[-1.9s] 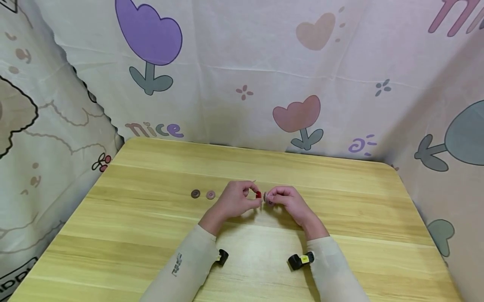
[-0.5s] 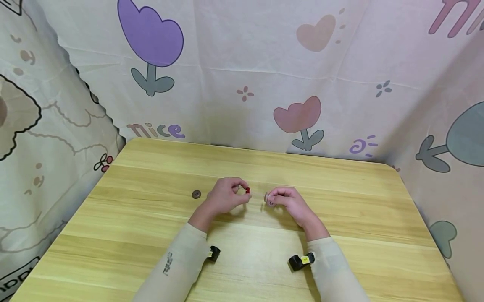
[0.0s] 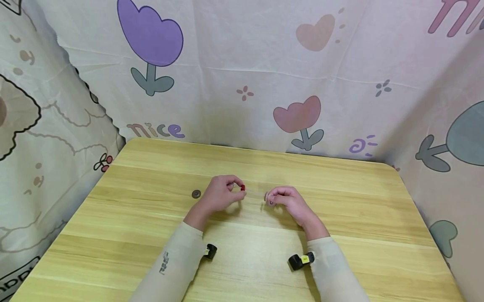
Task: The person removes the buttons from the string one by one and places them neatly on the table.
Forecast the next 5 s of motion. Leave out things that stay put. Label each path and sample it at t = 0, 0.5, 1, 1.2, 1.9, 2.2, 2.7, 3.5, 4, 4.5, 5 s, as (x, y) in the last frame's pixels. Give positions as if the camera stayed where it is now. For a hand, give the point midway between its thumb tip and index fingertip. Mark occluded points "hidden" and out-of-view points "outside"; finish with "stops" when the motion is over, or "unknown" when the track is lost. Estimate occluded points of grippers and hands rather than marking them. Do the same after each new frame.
red button: (243, 188) (237, 186) (234, 184) (231, 184) (225, 183) (223, 183) (217, 181) (208, 180) (203, 180) (197, 181) (188, 185)
left hand: (240, 192) (235, 190) (231, 189) (228, 188) (222, 187) (219, 187) (214, 185) (204, 184) (199, 184) (192, 186) (183, 188)

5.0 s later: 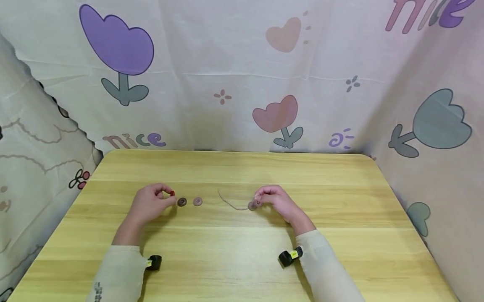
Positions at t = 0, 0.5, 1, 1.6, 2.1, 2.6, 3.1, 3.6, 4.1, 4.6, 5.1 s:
left hand: (167, 198) (162, 203) (164, 203) (164, 203) (168, 198) (199, 191) (218, 191) (233, 199) (244, 206) (247, 208) (248, 210)

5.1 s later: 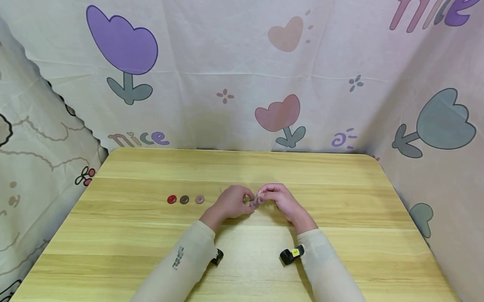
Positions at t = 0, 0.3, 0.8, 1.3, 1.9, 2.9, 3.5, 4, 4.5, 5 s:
mauve button: (254, 204) (254, 204) (252, 200) (250, 199) (243, 198) (238, 195) (233, 193) (228, 191) (224, 190) (219, 187)
left hand: (250, 208) (250, 209) (247, 205) (246, 203) (240, 202) (234, 200) (229, 197) (224, 196) (219, 193) (214, 191)

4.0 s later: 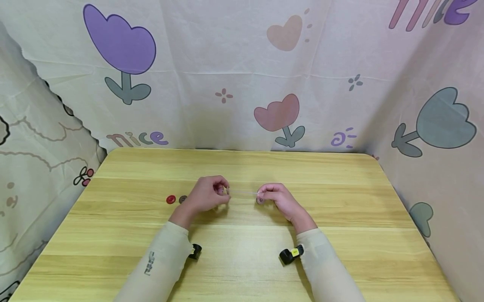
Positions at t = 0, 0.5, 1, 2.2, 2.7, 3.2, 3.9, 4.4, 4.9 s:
mauve button: (228, 191) (223, 190) (218, 187) (205, 184) (202, 184) (198, 184) (194, 184) (190, 185) (187, 187)
left hand: (223, 196) (218, 193) (213, 191) (200, 187) (196, 187) (192, 187) (188, 188) (184, 189) (181, 190)

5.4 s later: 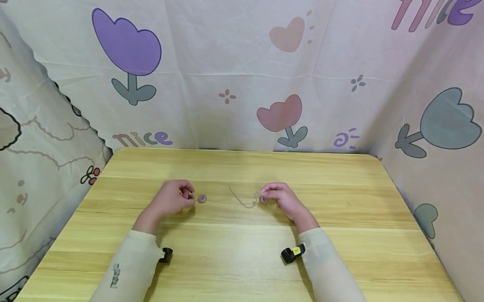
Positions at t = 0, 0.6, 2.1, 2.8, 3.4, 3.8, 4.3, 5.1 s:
mauve button: (193, 195) (194, 205) (197, 213) stops
left hand: (187, 200) (187, 210) (192, 217) (192, 218) (192, 218) (204, 205) (227, 194) (246, 193)

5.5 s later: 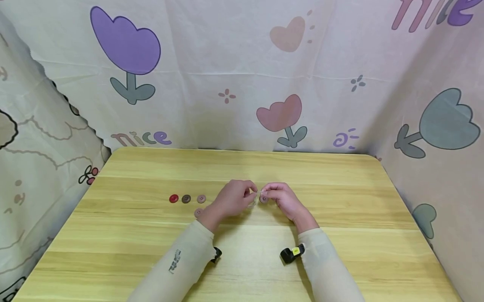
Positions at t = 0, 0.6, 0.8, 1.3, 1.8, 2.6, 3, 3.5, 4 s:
left hand: (252, 195) (253, 192) (252, 191) (249, 189) (249, 189) (249, 188) (248, 187) (243, 187) (242, 194)

